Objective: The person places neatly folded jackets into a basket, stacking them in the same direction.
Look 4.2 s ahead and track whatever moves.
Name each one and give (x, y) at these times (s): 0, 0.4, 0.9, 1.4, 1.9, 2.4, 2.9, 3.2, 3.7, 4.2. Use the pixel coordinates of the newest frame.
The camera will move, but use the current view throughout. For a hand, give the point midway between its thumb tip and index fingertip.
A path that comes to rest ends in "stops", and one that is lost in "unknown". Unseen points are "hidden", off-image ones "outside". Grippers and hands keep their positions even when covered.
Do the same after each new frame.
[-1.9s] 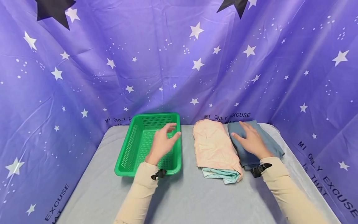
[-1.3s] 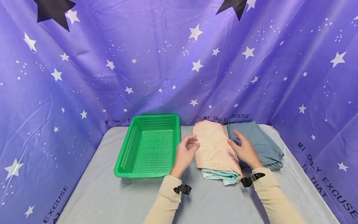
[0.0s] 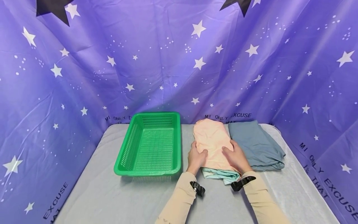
left hand: (203, 146) (203, 146) (208, 147) (211, 147) (210, 147) (210, 146) (210, 144) (210, 143) (211, 143) (209, 139)

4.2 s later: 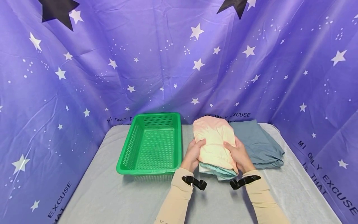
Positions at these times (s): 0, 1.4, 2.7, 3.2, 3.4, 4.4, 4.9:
folded pink and mint jacket stack: (215, 146) (206, 140) (190, 135) (182, 134) (179, 134) (166, 137) (162, 139)
left hand: (209, 138) (198, 132) (181, 126) (172, 125) (170, 125) (156, 129) (152, 130)
right hand: (229, 137) (221, 131) (205, 124) (197, 123) (195, 124) (180, 127) (176, 129)

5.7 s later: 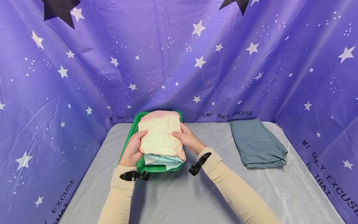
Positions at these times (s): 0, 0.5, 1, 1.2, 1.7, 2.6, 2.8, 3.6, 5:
left hand: (150, 130) (151, 130) (150, 129) (151, 129) (151, 129) (152, 132) (153, 133) (157, 138) (160, 147)
right hand: (173, 127) (173, 126) (172, 126) (172, 125) (172, 124) (173, 129) (173, 132) (174, 138) (169, 154)

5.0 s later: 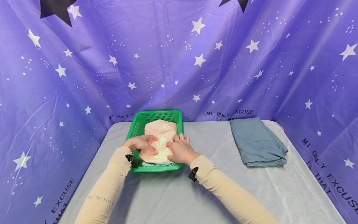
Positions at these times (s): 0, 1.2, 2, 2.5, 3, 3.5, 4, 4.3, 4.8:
left hand: (160, 146) (152, 143) (155, 142) (154, 126) (175, 132) (211, 144) (232, 150) (238, 150) (243, 147)
right hand: (169, 153) (176, 158) (174, 156) (184, 141) (231, 133) (269, 143) (288, 149) (288, 146) (284, 142)

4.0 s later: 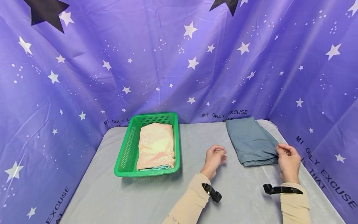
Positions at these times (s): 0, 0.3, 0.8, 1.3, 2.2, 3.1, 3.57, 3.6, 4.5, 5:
folded blue-gray jacket: (253, 142) (253, 142) (253, 142) (253, 142) (251, 143) (248, 145) (246, 146) (246, 146) (239, 146) (235, 146)
left hand: (229, 151) (234, 150) (238, 147) (241, 147) (242, 148) (240, 147) (238, 149) (237, 149) (231, 148) (228, 147)
right hand: (282, 147) (282, 144) (278, 140) (276, 142) (270, 145) (265, 145) (264, 146) (264, 146) (256, 146) (252, 146)

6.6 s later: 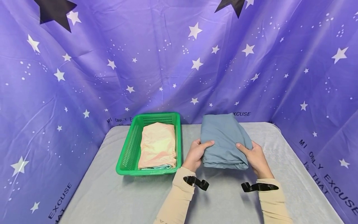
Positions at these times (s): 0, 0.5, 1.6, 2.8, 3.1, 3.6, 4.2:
folded blue-gray jacket: (224, 142) (220, 139) (209, 134) (189, 131) (184, 130) (177, 129) (167, 129)
left hand: (216, 142) (210, 138) (198, 134) (179, 131) (174, 129) (167, 129) (155, 130)
right hand: (241, 141) (237, 138) (225, 134) (207, 132) (202, 131) (195, 129) (185, 129)

